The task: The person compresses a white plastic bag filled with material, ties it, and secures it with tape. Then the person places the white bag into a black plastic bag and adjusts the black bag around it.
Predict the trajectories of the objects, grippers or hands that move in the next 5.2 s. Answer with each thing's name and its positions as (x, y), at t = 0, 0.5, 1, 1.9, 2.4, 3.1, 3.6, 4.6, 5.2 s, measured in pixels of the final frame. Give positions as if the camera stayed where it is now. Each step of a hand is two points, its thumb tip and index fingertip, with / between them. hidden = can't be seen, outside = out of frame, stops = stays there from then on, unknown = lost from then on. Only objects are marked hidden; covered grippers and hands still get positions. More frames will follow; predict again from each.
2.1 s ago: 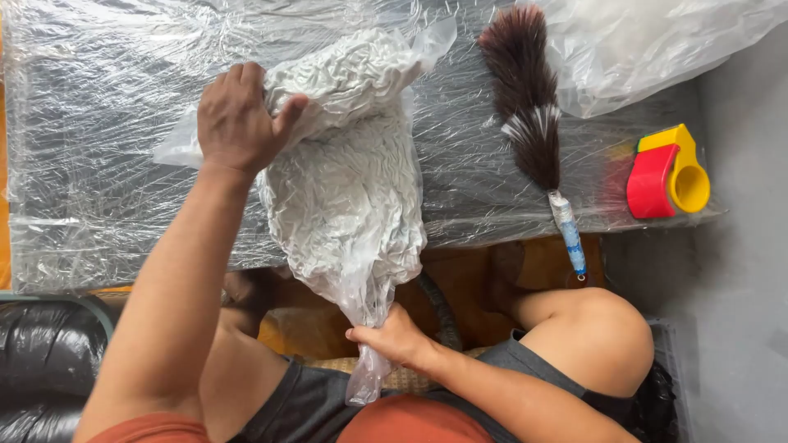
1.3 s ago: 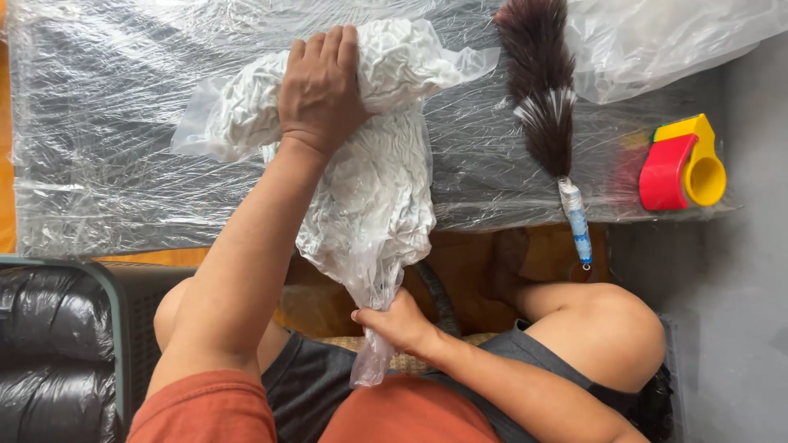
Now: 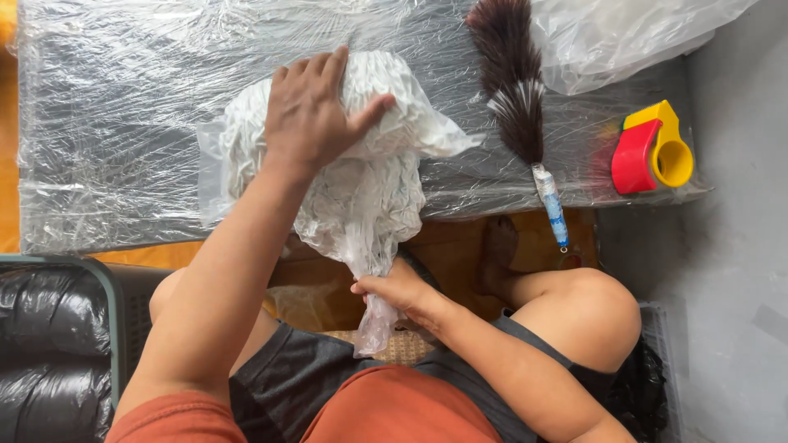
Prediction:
clear plastic bag of white material: (351, 154) (346, 179) (351, 170) (347, 166) (352, 174) (348, 171) (349, 171) (356, 168) (357, 128)
vacuum hose with grey nozzle: (419, 308) (420, 284) (426, 292) (428, 286) (423, 286) (432, 280) (437, 280) (428, 291) (413, 326)
left hand: (392, 98)/(343, 46) (426, 206)/(361, 132) (414, 156)/(353, 89) (384, 117)/(331, 90) (391, 138)/(339, 83) (385, 127)/(333, 81) (385, 126)/(332, 81) (369, 175)/(350, 71) (389, 151)/(362, 106)
right hand: (356, 286)/(358, 278) (358, 292)/(365, 286) (361, 298)/(369, 299) (360, 294)/(359, 282) (358, 295)/(363, 296) (366, 294)/(369, 289) (367, 293)/(374, 272) (359, 298)/(368, 306) (352, 270)/(356, 269)

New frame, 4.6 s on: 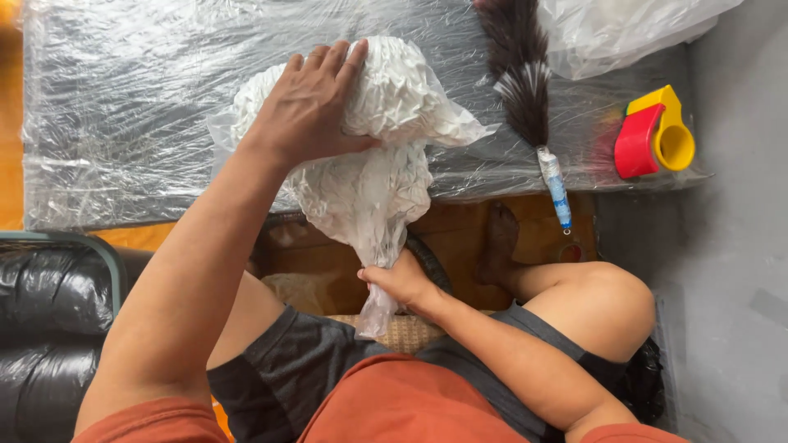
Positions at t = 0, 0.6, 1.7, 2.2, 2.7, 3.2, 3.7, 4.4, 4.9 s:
clear plastic bag of white material: (363, 141) (365, 101) (342, 108) (339, 100) (335, 110) (332, 110) (330, 109) (340, 114) (337, 112)
vacuum hose with grey nozzle: (431, 268) (421, 307) (387, 284) (382, 261) (378, 263) (379, 265) (386, 275) (441, 347) (304, 291)
left hand: (377, 148)/(361, 41) (396, 125)/(370, 81) (327, 283)/(379, 281) (359, 291)/(375, 291) (360, 313)/(372, 312) (357, 326)/(368, 322) (360, 337)/(371, 334) outside/(398, 395) (255, 349)/(283, 324)
right hand: (362, 274)/(372, 281) (358, 244)/(361, 244) (316, 206)/(323, 215) (335, 169)/(318, 194) (323, 175)/(306, 207) (330, 164)/(296, 201) (329, 167)/(298, 191) (330, 200)/(314, 188) (335, 235)/(328, 217)

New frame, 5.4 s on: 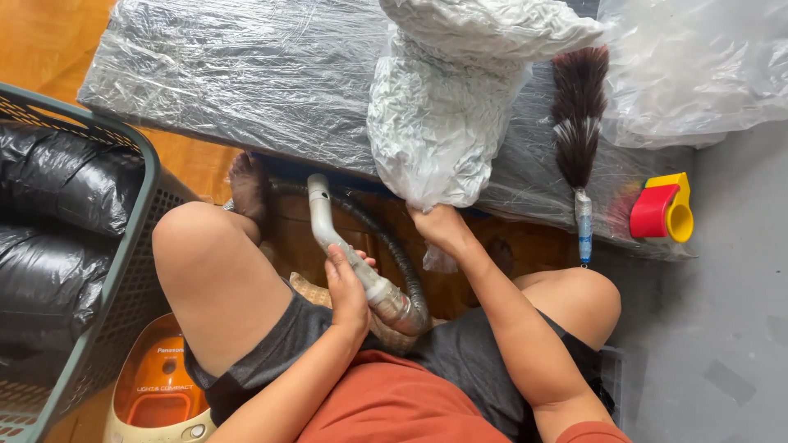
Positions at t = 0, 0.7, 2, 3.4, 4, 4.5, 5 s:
clear plastic bag of white material: (446, 96) (443, 110) (432, 138) (445, 92) (454, 78) (453, 45) (430, 51)
vacuum hose with grey nozzle: (342, 252) (366, 212) (418, 190) stops
left hand: (330, 248)/(350, 248) (408, 205)/(419, 213) (194, 427)/outside (386, 78)/(362, 97) (430, 59)/(396, 71) (476, 110)/(489, 59) (386, 60)/(387, 66)
right hand: (393, 193)/(409, 198) (414, 213)/(411, 216) (422, 207)/(420, 216) (413, 216)/(422, 225) (439, 211)/(447, 219) (428, 193)/(427, 213) (431, 181)/(423, 200)

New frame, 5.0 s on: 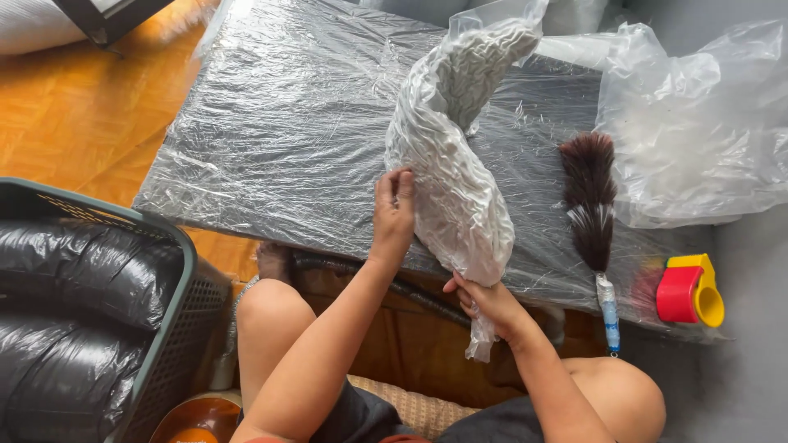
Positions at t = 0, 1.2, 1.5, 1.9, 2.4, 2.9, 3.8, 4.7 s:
clear plastic bag of white material: (449, 160) (493, 154) (499, 112) (468, 114) (483, 115) (485, 124) (482, 152) (497, 159)
left hand: (411, 174)/(411, 174) (431, 158)/(422, 173) (517, 214)/(493, 128) (534, 229)/(506, 147) (503, 188)/(490, 142) (482, 186)/(476, 214) (454, 165)/(416, 166) (471, 268)/(456, 270)
right hand: (454, 272)/(447, 290) (485, 265)/(490, 279) (492, 253)/(486, 255) (463, 255)/(474, 265) (483, 248)/(477, 257) (511, 230)/(497, 239) (468, 253)/(477, 269) (472, 268)/(469, 283)

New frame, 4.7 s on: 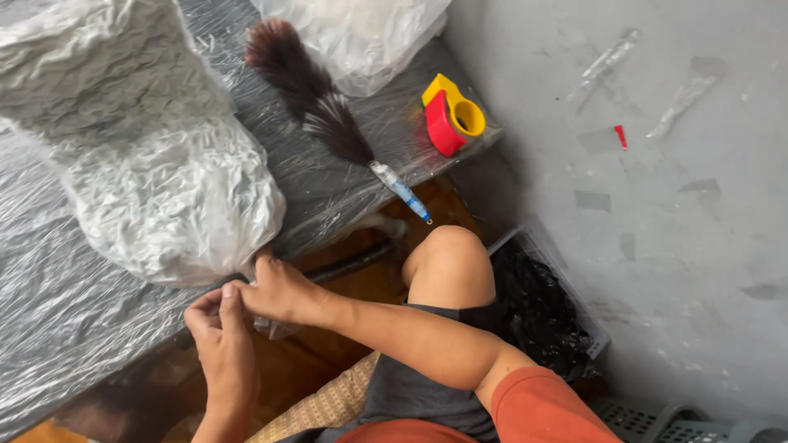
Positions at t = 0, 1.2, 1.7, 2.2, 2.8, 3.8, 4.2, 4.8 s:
clear plastic bag of white material: (142, 154) (154, 149) (147, 156) (144, 156) (167, 186) (155, 195) (163, 194) (178, 200)
strip of clear tape: (603, 66) (603, 66) (603, 66) (605, 66) (333, 247) (240, 311) (245, 302) (274, 299)
left hand: (225, 291)/(224, 295) (274, 269)/(293, 284) (252, 292)/(271, 289) (241, 299)/(264, 295) (244, 294)/(271, 298) (227, 298)/(268, 305) (233, 295)/(275, 303) (249, 296)/(289, 301)
right hand: (230, 286)/(255, 290) (300, 329)/(283, 276) (552, 100)/(559, 98) (592, 80)/(584, 81) (379, 227)/(377, 236) (280, 286)/(292, 282) (288, 274)/(295, 271) (298, 277)/(307, 286)

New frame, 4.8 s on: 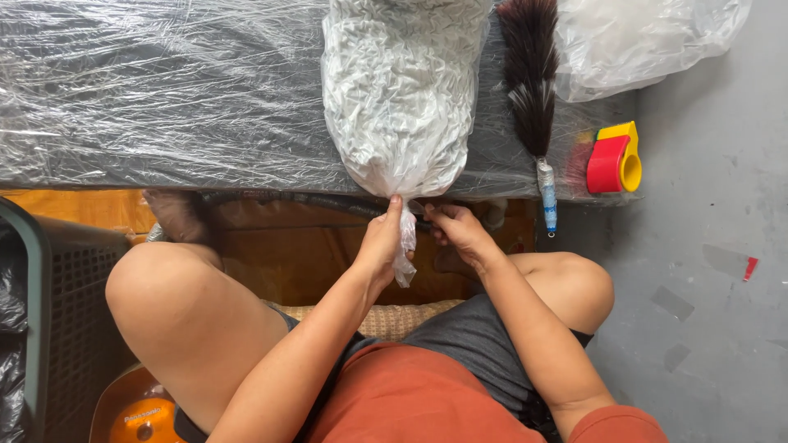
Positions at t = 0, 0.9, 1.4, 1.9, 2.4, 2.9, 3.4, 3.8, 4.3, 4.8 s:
clear plastic bag of white material: (400, 84) (399, 83) (400, 82) (406, 76) (399, 81) (408, 98) (408, 111) (404, 113) (404, 109) (405, 97)
strip of clear tape: (417, 212) (370, 212) (356, 215) (345, 211) (357, 233) (443, 214) (432, 217) (401, 217) (405, 219) (398, 210)
left hand: (399, 196)/(416, 220) (389, 197)/(420, 210) (395, 200)/(419, 211) (396, 194)/(400, 204) (395, 192)/(396, 195) (432, 210)/(426, 211) (423, 214)/(430, 223) (407, 215)/(431, 218) (413, 219)/(422, 211) (412, 221)/(416, 218)
right hand: (427, 207)/(426, 218) (394, 216)/(394, 220) (399, 220)/(398, 223) (365, 214)/(368, 201) (373, 225)/(368, 225) (461, 209)/(457, 202) (435, 204)/(430, 212) (407, 221)/(401, 225) (409, 221)/(401, 231) (394, 225)/(394, 216)

